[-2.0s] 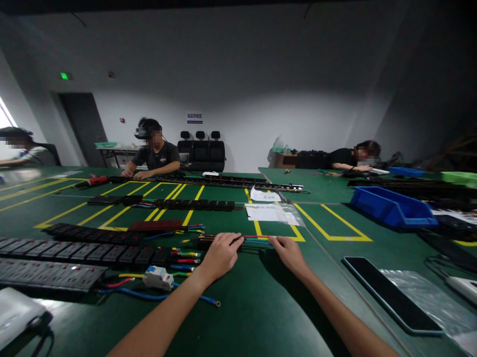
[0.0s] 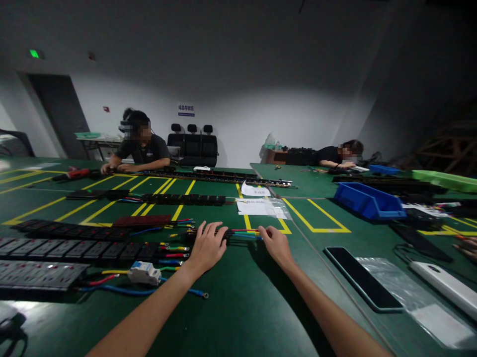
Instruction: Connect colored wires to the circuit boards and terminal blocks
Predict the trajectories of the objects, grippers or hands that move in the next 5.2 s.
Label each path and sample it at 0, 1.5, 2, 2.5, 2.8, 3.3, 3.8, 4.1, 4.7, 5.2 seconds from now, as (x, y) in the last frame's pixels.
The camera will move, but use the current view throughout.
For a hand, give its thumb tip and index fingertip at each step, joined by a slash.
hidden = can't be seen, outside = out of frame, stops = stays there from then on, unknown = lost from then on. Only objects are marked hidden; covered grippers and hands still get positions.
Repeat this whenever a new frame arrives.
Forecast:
left hand: (224, 239)/(228, 228) (226, 240)/(229, 232) (226, 240)/(228, 233) (226, 241)/(232, 229) (226, 242)/(234, 230) stops

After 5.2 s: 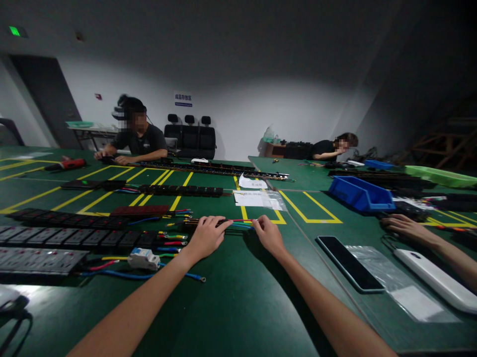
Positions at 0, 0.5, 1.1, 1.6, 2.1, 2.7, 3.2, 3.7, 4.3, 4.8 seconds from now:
left hand: (223, 232)/(233, 221) (222, 232)/(234, 221) (222, 232)/(233, 221) (222, 232)/(233, 221) (223, 232)/(233, 221) (223, 232)/(230, 220) (223, 231)/(230, 220) (222, 232)/(231, 220) (224, 225)/(225, 213) (226, 229)/(228, 218)
right hand: (254, 220)/(256, 226) (254, 220)/(257, 226) (254, 220)/(257, 226) (254, 219)/(257, 225) (257, 218)/(257, 225) (255, 219)/(257, 231) (256, 219)/(256, 228) (245, 230)/(246, 221) (250, 222)/(250, 228) (252, 224)/(253, 236)

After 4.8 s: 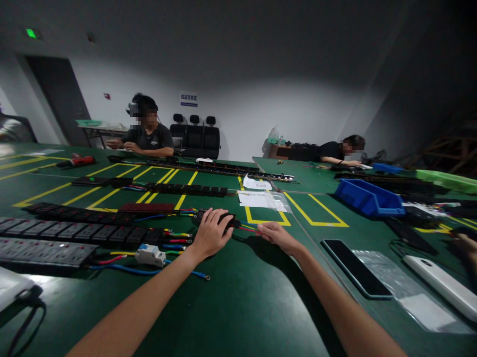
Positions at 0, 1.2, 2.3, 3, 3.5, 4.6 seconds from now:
black socket module with colored wires: (218, 220) (221, 216) (217, 227) (217, 228) (217, 229) (217, 232)
left hand: (231, 228)/(233, 218) (220, 223)/(236, 212) (227, 232)/(237, 224) (233, 235)/(239, 223) stops
right hand: (257, 225)/(257, 237) (268, 222)/(266, 231) (256, 226)/(257, 231) (270, 221)/(274, 230) (262, 225)/(269, 232) (257, 218)/(259, 215)

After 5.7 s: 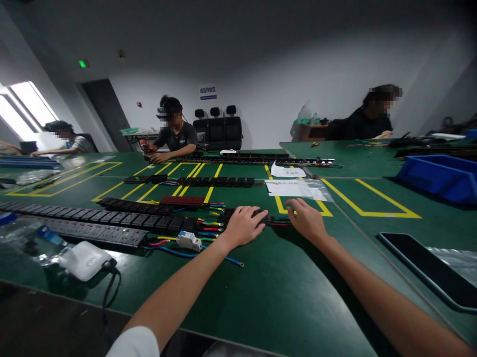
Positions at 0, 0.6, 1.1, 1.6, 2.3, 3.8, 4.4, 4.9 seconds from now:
right hand: (289, 208)/(286, 205) (286, 204)/(283, 203) (282, 208)/(280, 200) (283, 208)/(277, 196) (284, 210)/(273, 200) (287, 205)/(284, 206) (292, 200)/(289, 198) (291, 201)/(288, 201)

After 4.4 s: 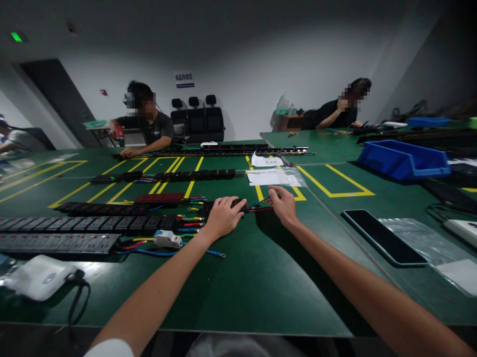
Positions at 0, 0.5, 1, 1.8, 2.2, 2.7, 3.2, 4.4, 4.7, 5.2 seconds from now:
left hand: (242, 213)/(246, 201) (243, 214)/(246, 202) (243, 215)/(246, 202) (243, 215)/(246, 202) (243, 215)/(246, 202) (242, 213)/(244, 201) (242, 213)/(244, 200) (235, 210)/(242, 196) (234, 209)/(243, 195) (232, 205)/(240, 192)
right hand: (269, 189)/(266, 188) (268, 190)/(266, 190) (265, 193)/(263, 199) (266, 196)/(265, 200) (266, 193)/(264, 198) (266, 189)/(263, 196) (265, 197)/(263, 200) (271, 187)/(270, 193) (271, 186)/(270, 193) (270, 183)/(270, 189)

